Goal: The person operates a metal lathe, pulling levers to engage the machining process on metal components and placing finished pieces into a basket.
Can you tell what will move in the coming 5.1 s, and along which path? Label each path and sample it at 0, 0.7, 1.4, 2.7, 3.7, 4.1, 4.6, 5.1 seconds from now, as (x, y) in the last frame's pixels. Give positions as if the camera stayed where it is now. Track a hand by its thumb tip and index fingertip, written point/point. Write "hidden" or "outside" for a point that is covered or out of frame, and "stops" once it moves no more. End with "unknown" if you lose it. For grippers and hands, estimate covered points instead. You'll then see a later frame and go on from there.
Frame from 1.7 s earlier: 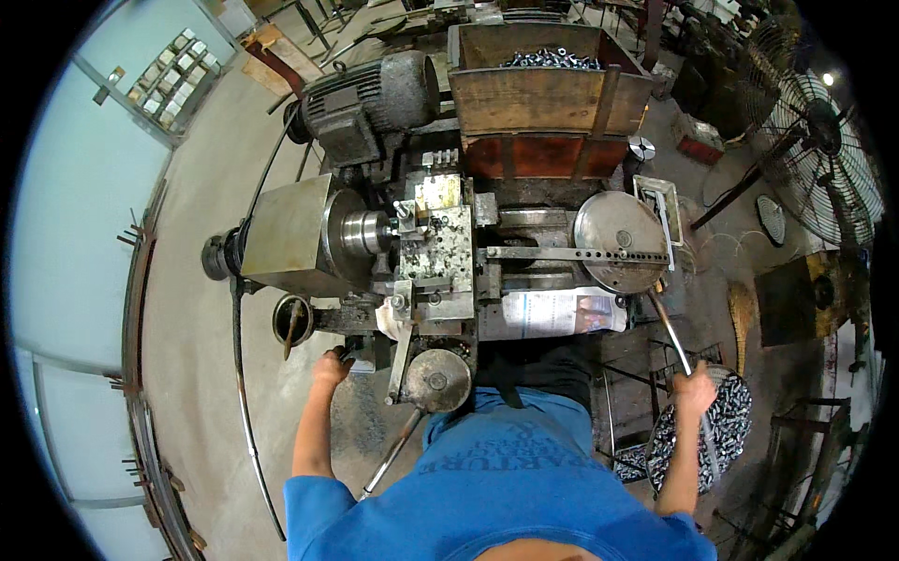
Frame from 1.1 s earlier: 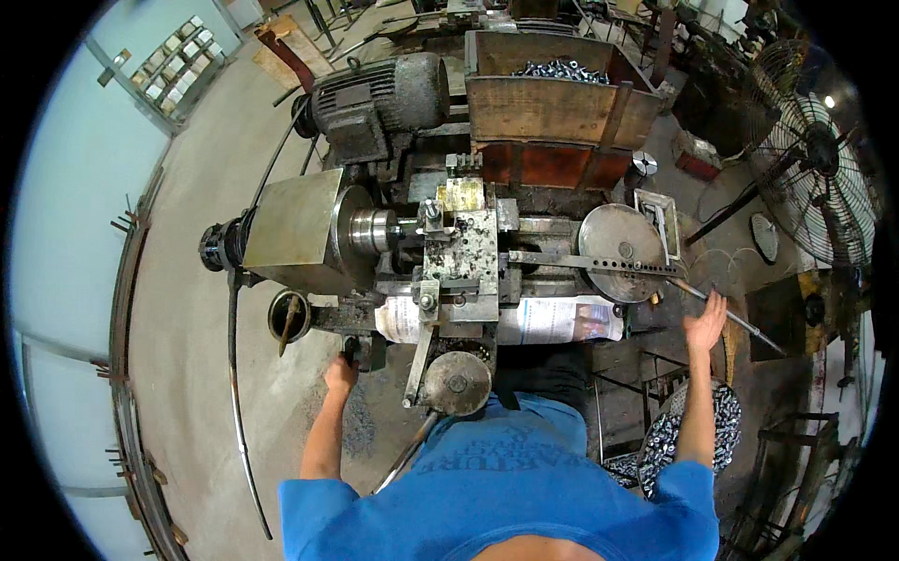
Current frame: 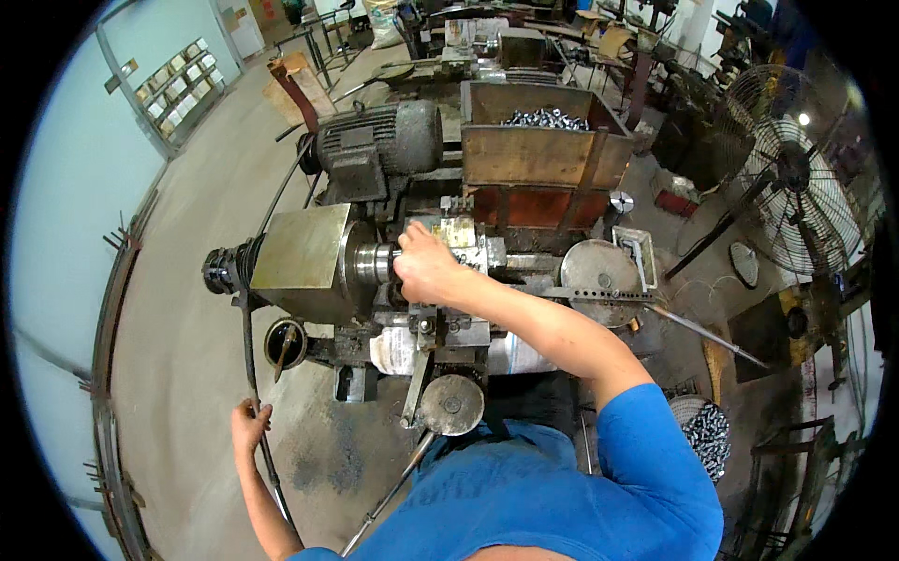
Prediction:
straight steel feed lever: (709, 335) (709, 335) (709, 335) (709, 335) (709, 335) (709, 335) (709, 335) (685, 368)
long curved clamping lever: (258, 418) (249, 336) (249, 336) (249, 336) (266, 420) (216, 407) (229, 424) (229, 424)
lathe tool carriage: (466, 264) (466, 264) (466, 264) (466, 264) (466, 264) (466, 264) (466, 264) (455, 283)
small metal fitting: hidden hidden hidden (447, 341) (407, 256) stops
left hand: (269, 409)/(262, 412) (259, 392)/(258, 394) (261, 392)/(260, 396) (441, 337)/(442, 348) (276, 426)/(265, 423) (216, 407)/(212, 401) (336, 392)/(334, 383) (323, 415)/(315, 406)
right hand: (418, 283)/(419, 267) (603, 354)/(615, 333) (670, 428)/(672, 426) (466, 392)/(457, 368) (403, 275)/(409, 265) (402, 278)/(402, 267) (600, 294)/(596, 275) (680, 378)/(689, 373)

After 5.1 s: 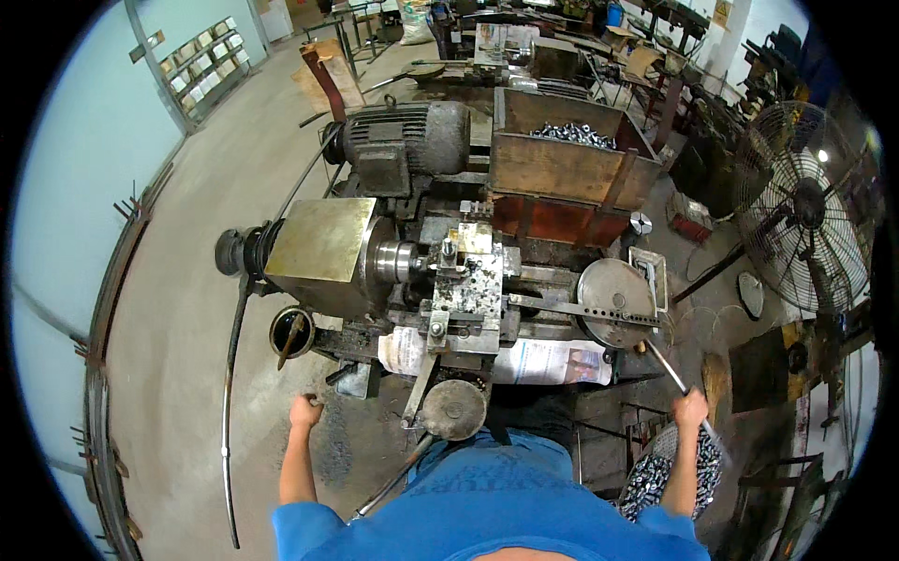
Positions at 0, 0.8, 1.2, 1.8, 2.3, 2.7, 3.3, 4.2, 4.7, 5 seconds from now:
straight steel feed lever: (685, 394) (676, 411) (708, 363) stops
long curved clamping lever: (228, 407) (228, 407) (228, 407) (228, 407) (260, 399) (251, 389) (235, 341) (261, 387) (268, 423) (268, 422)
small metal fitting: (423, 262) (423, 262) (423, 262) (423, 262) (455, 205) hidden hidden hidden hidden hidden
small metal fitting: hidden hidden hidden hidden hidden hidden hidden (583, 316) (425, 256) (419, 255)
left hand: (321, 406)/(314, 396) (344, 378)/(334, 370) (349, 387)/(339, 380) (223, 357)/(217, 351) (268, 389)/(259, 391) (264, 380)/(263, 382) (256, 361)/(257, 366) (272, 376)/(267, 377) (278, 418)/(261, 411) (275, 417)/(264, 416)
right hand: (680, 403)/(688, 399) (670, 411)/(680, 409) (693, 359)/(703, 349) (442, 294)/(432, 272) (452, 259)/(459, 247) (590, 250)/(587, 213) (674, 451)/(681, 452) (595, 348)/(582, 328) (433, 286)/(435, 272) (418, 279)/(424, 269)

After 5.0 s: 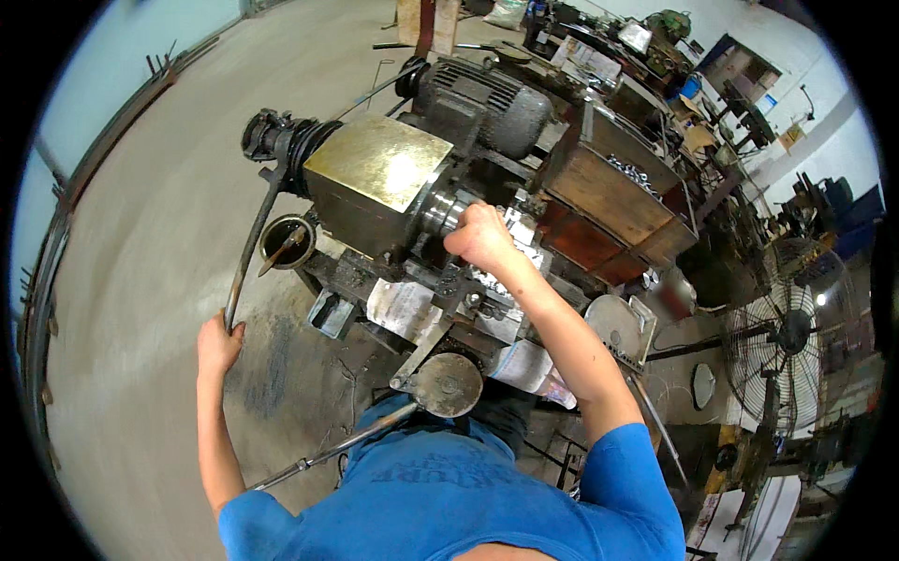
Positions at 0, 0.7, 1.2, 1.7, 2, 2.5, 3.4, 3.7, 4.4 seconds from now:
straight steel feed lever: (660, 428) (660, 428) (660, 427) (595, 480) (592, 477) (656, 427) (664, 430) stops
long curved clamping lever: (228, 330) (181, 297) (181, 297) (181, 297) (181, 297) (181, 297) (181, 297) (216, 307) (231, 234)
lathe tool carriage: (499, 288) (499, 288) (472, 276) (458, 271) (456, 269) (450, 274) (502, 280) stops
left hand: (240, 327)/(227, 322) (265, 294)/(258, 284) (305, 310)/(306, 299) (280, 352)/(275, 342) (294, 317)/(289, 305) (333, 320)/(320, 316) (200, 260)/(188, 252) (241, 303)/(223, 301) (237, 280)/(238, 286)
right hand: (457, 241)/(464, 234) (523, 284)/(527, 263) (649, 426)/(662, 412) (586, 478)/(599, 476) (583, 477)/(595, 475) (649, 428)/(659, 425) (462, 255)/(462, 244) (455, 252)/(458, 247) (571, 338)/(589, 311)

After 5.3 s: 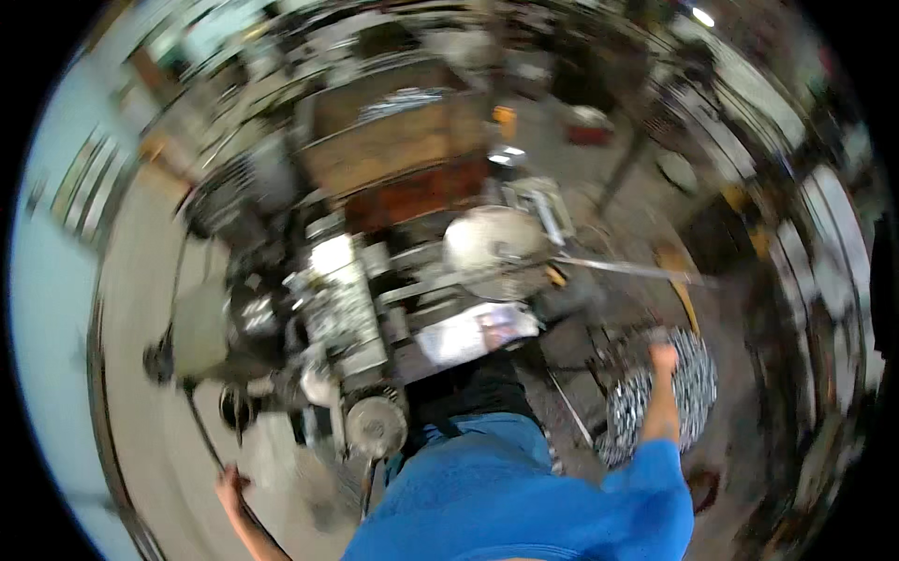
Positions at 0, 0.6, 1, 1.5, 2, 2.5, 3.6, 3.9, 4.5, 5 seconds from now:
straight steel feed lever: (635, 269) (635, 269) (635, 269) (635, 269) (635, 269) (635, 269) (604, 346) (633, 265) (629, 256) (629, 256)
long curved clamping lever: (229, 480) (242, 499) (253, 517) (251, 517) (208, 519) (224, 515) (224, 515) (224, 515) (224, 515) (237, 506)
small metal fitting: hidden (304, 312) (293, 291) (289, 292) (283, 298) (286, 313) (286, 313) (286, 313) (286, 313) (277, 316)
left hand: (231, 470)/(235, 473) (252, 490)/(239, 491) (266, 505)/(251, 505) (262, 505)/(257, 511) (219, 504)/(214, 504) (300, 444)/(298, 438) (299, 443)/(289, 437) (313, 435)/(303, 441) (303, 451)/(296, 448) (240, 491)/(238, 502)
right hand: (653, 345)/(653, 350) (341, 344)/(311, 331) (307, 327)/(301, 313) (285, 329)/(291, 313) (281, 331)/(277, 319) (477, 274)/(468, 255) (607, 353)/(616, 341) (628, 269)/(635, 260) (516, 278)/(515, 241) (295, 342)/(291, 330)

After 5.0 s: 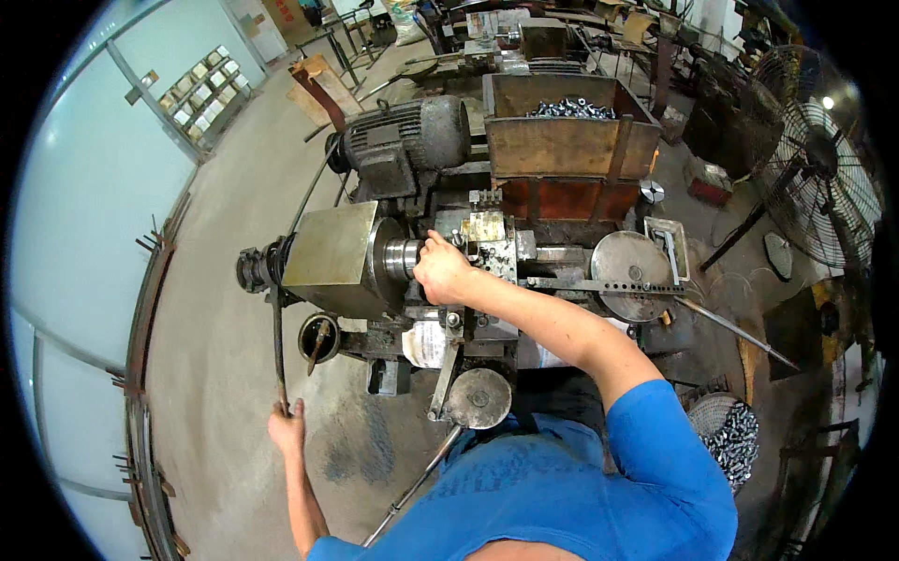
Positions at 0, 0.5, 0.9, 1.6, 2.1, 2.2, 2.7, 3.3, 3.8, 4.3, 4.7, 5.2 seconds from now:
straight steel feed lever: (737, 331) (737, 331) (737, 331) (737, 331) (737, 331) (737, 331) (737, 331) (737, 331) (737, 331) (737, 331) (736, 329) (708, 394)
long curved clamping lever: (285, 414) (283, 396) (277, 334) (279, 393) (289, 397) (290, 397) (297, 425) (298, 423) (240, 409) (265, 417) stops
small metal fitting: (426, 257) (520, 98) hidden hidden hidden hidden hidden hidden hidden hidden hidden hidden
small metal fitting: hidden hidden hidden hidden (700, 333) (643, 290) (437, 248) stops
left hand: (292, 401)/(282, 410) (296, 386)/(295, 387) (299, 382)/(296, 387) (286, 383)/(284, 389) (300, 384)/(300, 389) (301, 384)/(301, 390) (310, 418)/(296, 413) (309, 415)/(299, 416) (244, 406)/(242, 404) (371, 381)/(357, 377) (366, 381)/(365, 377) (366, 423)/(363, 419)
right hand: (436, 286)/(435, 275) (507, 176)/(502, 133) (629, 379)/(640, 355) (716, 426)/(722, 426) (694, 357)/(696, 341) (647, 328)/(643, 302) (451, 276)/(451, 263) (446, 272)/(437, 256) (433, 263)/(436, 255) (549, 270)/(540, 255) (692, 310)/(696, 287) (701, 395)/(710, 390)

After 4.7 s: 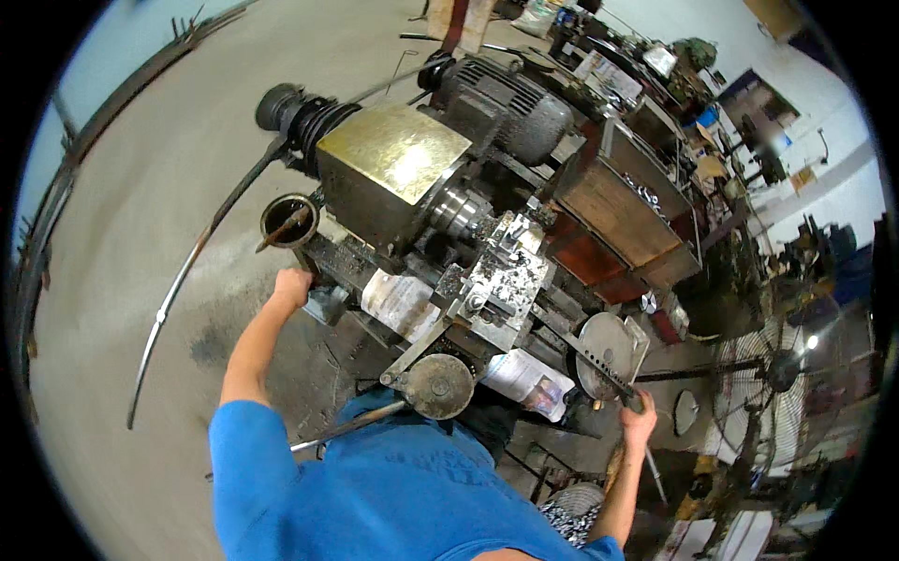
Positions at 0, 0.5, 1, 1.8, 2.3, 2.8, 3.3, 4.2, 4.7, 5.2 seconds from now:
straight steel feed lever: (648, 446) (590, 482) (566, 485) (643, 428) (645, 445) stops
long curved clamping lever: (185, 269) (185, 269) (185, 269) (185, 269) (185, 269) (217, 297) (231, 270) (328, 256) stops
short black switch handle: (305, 285) (305, 286) (296, 290) (322, 296) stops
lathe tool carriage: (506, 280) (485, 273) (481, 267) (523, 274) (507, 281) stops
small metal fitting: (486, 227) (486, 227) (486, 227) (486, 227) (486, 227) (473, 224) (690, 199) hidden hidden hidden
small metal fitting: hidden hidden hidden hidden hidden hidden hidden hidden (575, 444) (506, 342)
left hand: (301, 291)/(302, 286) (274, 331)/(271, 325) (295, 296)/(293, 283) (322, 311)/(315, 304) (202, 225)/(197, 218) (233, 289)/(217, 295) (238, 254)/(232, 260) (234, 240)/(228, 245) (331, 270)/(333, 250) (505, 344)/(488, 358)
right hand: (625, 411)/(637, 396) (586, 480)/(595, 480) (558, 482)/(570, 485) (637, 424)/(656, 413) (506, 280)/(504, 247) (466, 252)/(471, 244) (629, 250)/(652, 219) (569, 515)/(574, 519) (568, 455)/(571, 444) (502, 391)/(502, 356)

